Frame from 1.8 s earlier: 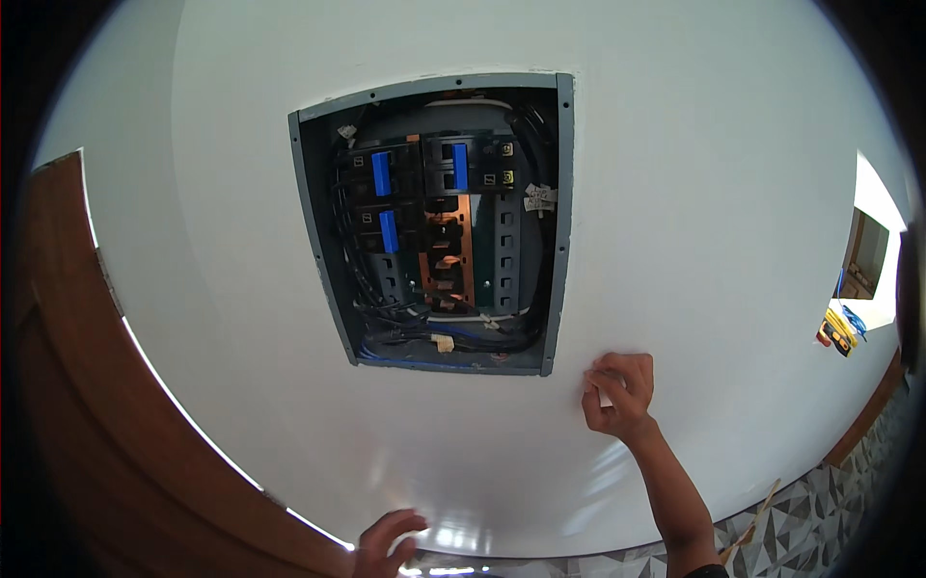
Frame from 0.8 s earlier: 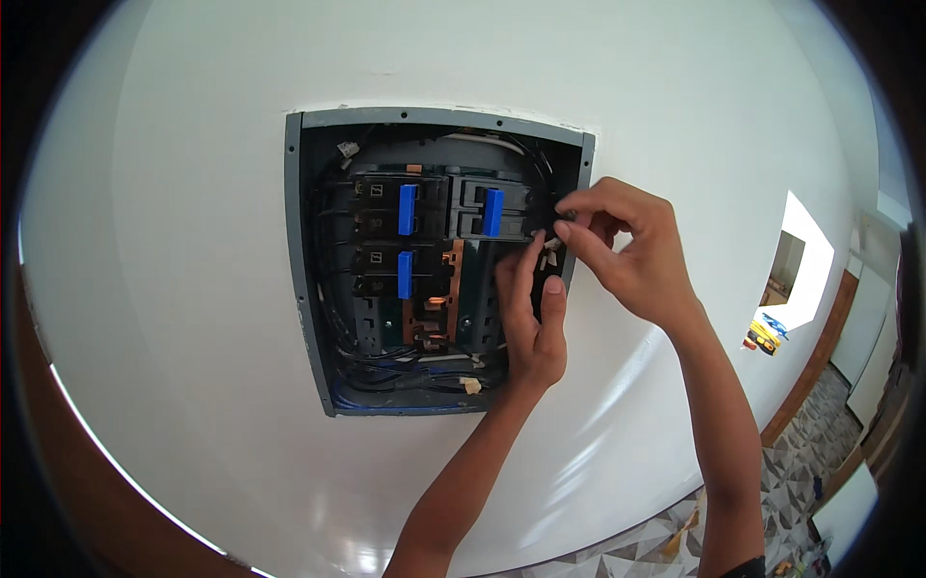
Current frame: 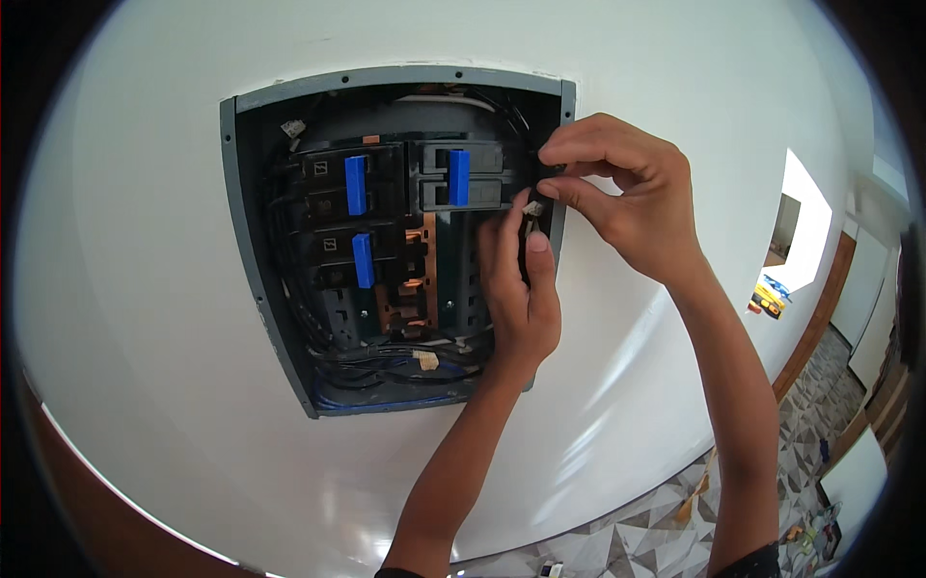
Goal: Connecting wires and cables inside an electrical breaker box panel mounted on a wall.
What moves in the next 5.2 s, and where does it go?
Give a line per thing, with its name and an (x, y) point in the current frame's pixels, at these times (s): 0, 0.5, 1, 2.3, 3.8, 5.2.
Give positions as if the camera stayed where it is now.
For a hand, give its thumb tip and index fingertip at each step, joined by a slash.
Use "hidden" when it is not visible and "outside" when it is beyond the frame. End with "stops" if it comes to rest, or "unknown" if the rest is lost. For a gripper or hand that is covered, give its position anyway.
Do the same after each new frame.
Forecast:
black insulated wire: (546, 173) (515, 175) (520, 167) (537, 170) (569, 262) (534, 254)
black insulated wire: (543, 179) (514, 181) (518, 173) (536, 175) (565, 266) (529, 258)
piece of black electrical tape: hidden hidden hidden hidden (582, 301) (542, 305)
left hand: (540, 237)/(527, 194) (529, 235)/(513, 198) (523, 237)/(496, 194) (522, 233)/(498, 191) (551, 263)/(576, 235) (537, 316)/(535, 322)
right hand: (555, 180)/(547, 157) (530, 177)/(522, 163) (540, 179)/(521, 159) (562, 177)/(561, 162) (589, 296)/(573, 301) (524, 278)/(552, 300)

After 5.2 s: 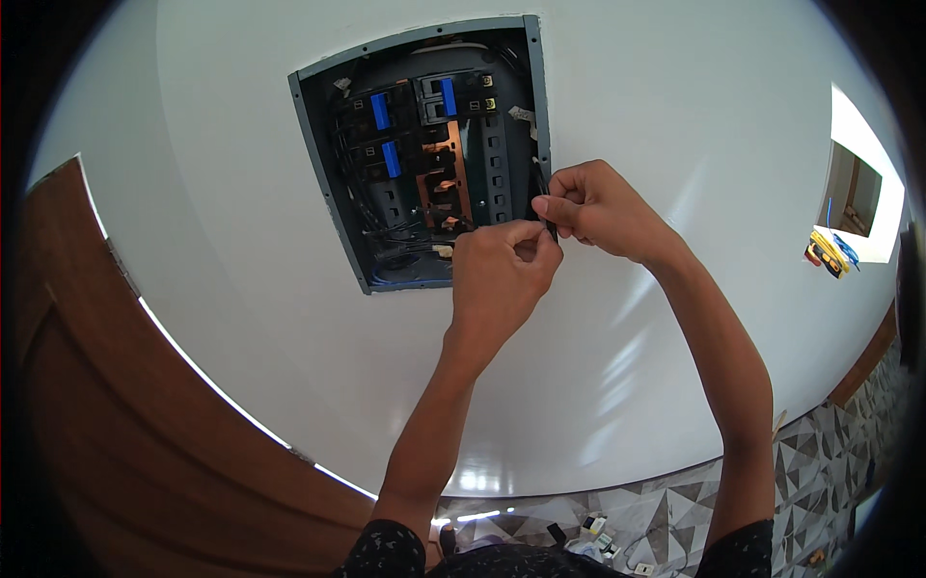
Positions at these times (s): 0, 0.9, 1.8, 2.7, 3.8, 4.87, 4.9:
piece of black electrical tape: (551, 228) (557, 232) (569, 228) (568, 229) (573, 229) (562, 238) (563, 238)
left hand: (545, 237)/(547, 244) (552, 237)/(556, 242) (563, 239)/(565, 247) (558, 232)/(572, 235) (557, 193)/(563, 184) (552, 184)/(567, 206) (554, 184)/(568, 206)
right hand: (534, 203)/(562, 224) (531, 202)/(564, 223) (550, 199)/(578, 218) (545, 191)/(574, 217) (572, 204)/(578, 236) (576, 279)/(567, 281) (584, 270)/(563, 277)

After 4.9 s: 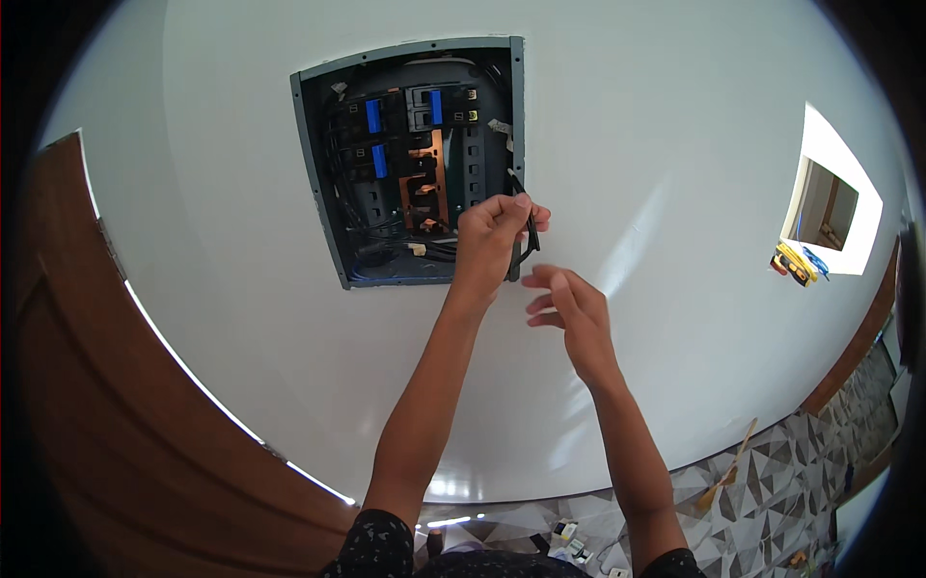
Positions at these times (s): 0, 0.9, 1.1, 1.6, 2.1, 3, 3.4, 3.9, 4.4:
black insulated wire: (524, 195) (536, 218) (515, 194) (520, 157) stops
black insulated wire: (519, 197) (535, 221) (512, 198) (509, 164) stops
piece of black electrical tape: (532, 241) (537, 254) (477, 407) (581, 420) (551, 447) (490, 469) (499, 471) (511, 486) hidden
left hand: (527, 192)/(539, 212) (527, 190)/(546, 221) (501, 157)/(524, 190) (486, 166)/(544, 173) (526, 448)/(534, 431) (480, 477)/(486, 471) (494, 480)/(499, 468) (515, 492)/(524, 490) (497, 422)/(498, 410)
right hand: (551, 271)/(532, 278) (533, 268)/(542, 290) (489, 412)/(501, 421) (582, 440)/(568, 448) (541, 449)/(541, 430) (488, 481)/(487, 469) (498, 472)/(495, 466) (515, 494)/(504, 482) (566, 484)/(578, 494)

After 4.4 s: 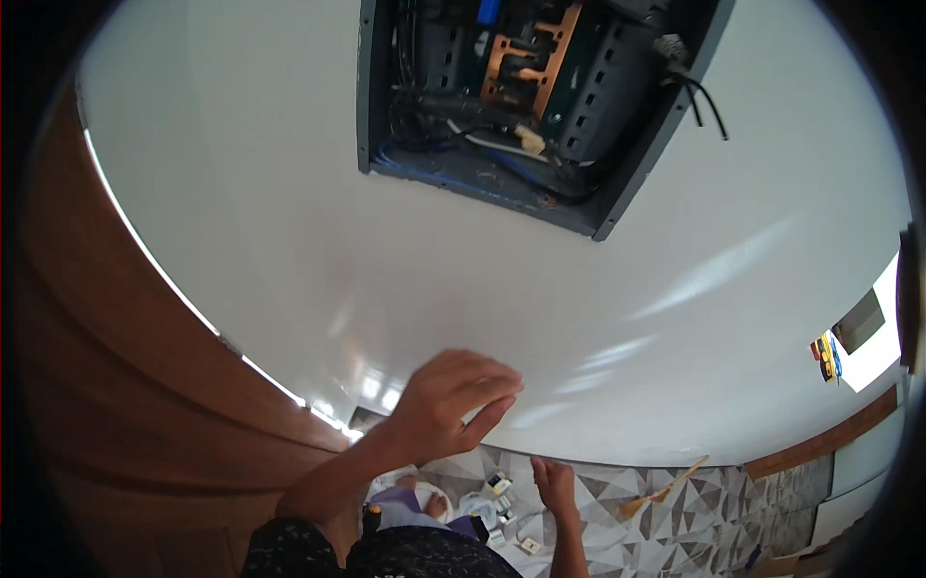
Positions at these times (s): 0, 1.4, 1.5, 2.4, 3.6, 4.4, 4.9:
black insulated wire: (708, 98) (702, 93) (702, 107) (714, 96) (697, 53) (669, 53) (671, 68)
left hand: (503, 401)/(510, 388) (510, 240)/(529, 225) (508, 239)/(530, 223) (492, 225)/(517, 209) (484, 228)/(510, 205) (497, 231)/(517, 208) (502, 229)/(525, 206)
right hand: (531, 463)/(538, 475) (730, 163)/(736, 145) (717, 188)/(730, 180) (726, 140)/(740, 128) (682, 55)/(685, 32) (690, 85)/(662, 20) (692, 96)/(660, 36)

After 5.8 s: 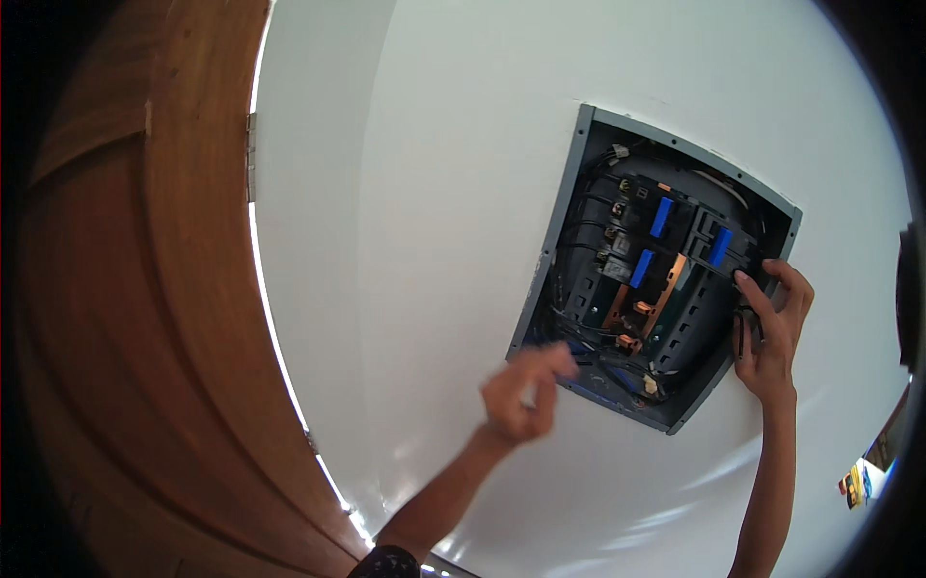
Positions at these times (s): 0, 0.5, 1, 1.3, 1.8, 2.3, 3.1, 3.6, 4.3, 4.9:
black insulated wire: (747, 302) (740, 301) (734, 301) (732, 301) (734, 303) (744, 296) (752, 283) (750, 254) (753, 252) (743, 250)
black insulated wire: (772, 331) (772, 331) (772, 331) (772, 331) (772, 331) (772, 331) (772, 331) (737, 338) (700, 291) (698, 306)
left hand: (554, 375)/(574, 353) (551, 207)/(600, 165) unknown
right hand: (755, 322)/(740, 277) (748, 321)/(734, 278) (743, 319)/(729, 281) (744, 320)/(728, 281) (742, 319)/(736, 280) (751, 315)/(755, 295) (750, 303)/(757, 288) (756, 260)/(759, 247) (759, 263)/(763, 249) (759, 264)/(754, 247)

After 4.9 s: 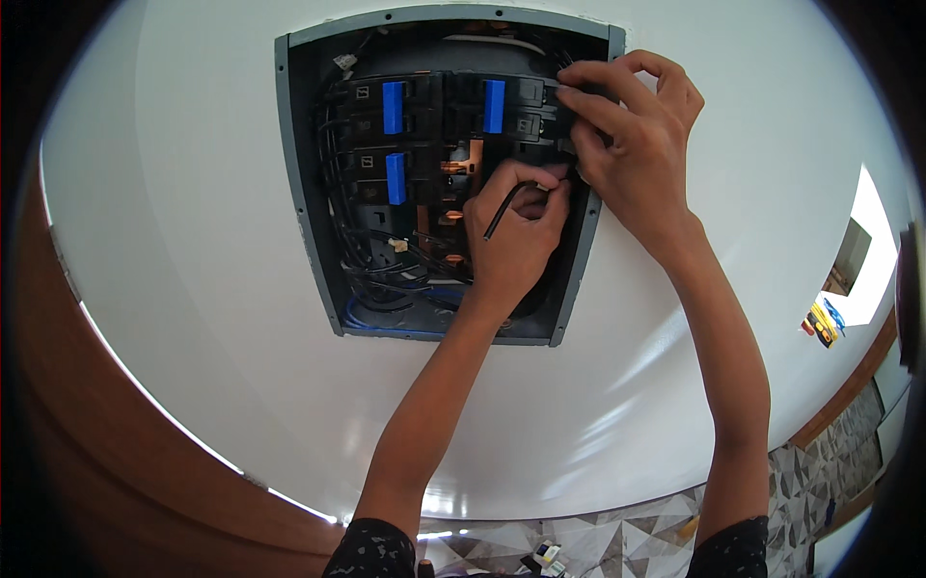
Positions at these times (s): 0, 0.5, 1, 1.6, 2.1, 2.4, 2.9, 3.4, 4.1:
black insulated wire: (566, 107) (571, 107) (556, 102) (555, 102) (549, 104) (564, 99) (581, 126) (587, 113) (630, 179)
black insulated wire: (512, 192) (506, 183) (509, 179) (503, 178) (498, 181) (502, 181) (511, 194) (539, 200) (587, 191)
left hand: (564, 185)/(552, 182) (560, 186)/(548, 180) (557, 187)/(545, 179) (556, 191)/(539, 174) (553, 191)/(537, 175) (556, 194)/(539, 181) (566, 193)/(556, 188) (575, 201)/(564, 188) (581, 213)/(576, 177)
right hand: (591, 115)/(574, 97) (589, 116)/(585, 102) (581, 115)/(570, 97) (576, 90)/(566, 76) (574, 112)/(558, 97) (590, 117)/(580, 82) (659, 145)/(645, 111) (609, 127)/(590, 87) (617, 213)/(605, 174)

